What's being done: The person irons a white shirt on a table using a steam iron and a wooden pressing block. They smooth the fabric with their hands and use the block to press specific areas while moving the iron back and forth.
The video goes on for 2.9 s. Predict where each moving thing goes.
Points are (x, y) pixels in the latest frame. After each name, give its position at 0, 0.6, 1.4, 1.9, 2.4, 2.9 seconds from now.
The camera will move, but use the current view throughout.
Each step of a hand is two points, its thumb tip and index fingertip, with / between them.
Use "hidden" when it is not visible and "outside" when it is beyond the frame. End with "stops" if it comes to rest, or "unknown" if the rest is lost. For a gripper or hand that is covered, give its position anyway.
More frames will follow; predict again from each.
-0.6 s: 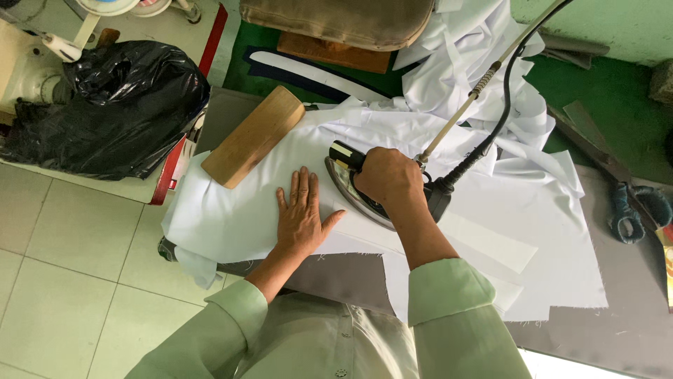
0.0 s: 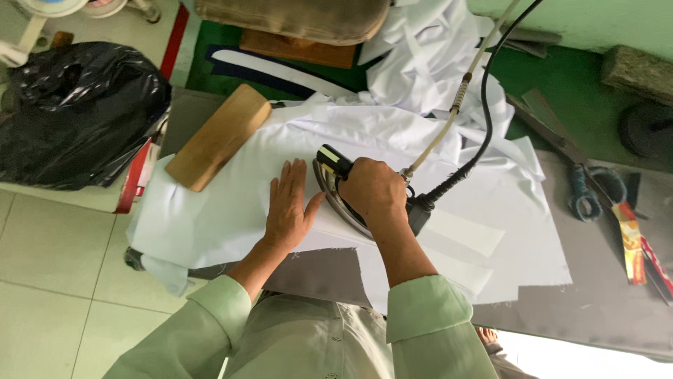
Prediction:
steam iron with black handle: (368, 199) (459, 226) (501, 235) (391, 203) (342, 169) (342, 178)
left hand: (324, 194)/(304, 164) (359, 186)/(371, 172) (312, 180)/(299, 153) (303, 185)/(288, 156) (285, 202)/(266, 173) (285, 200)/(266, 173)
right hand: (349, 185)/(357, 181) (453, 208)/(459, 206) (490, 230)/(491, 216) (372, 201)/(377, 194) (323, 159)/(328, 154) (323, 172)/(330, 169)

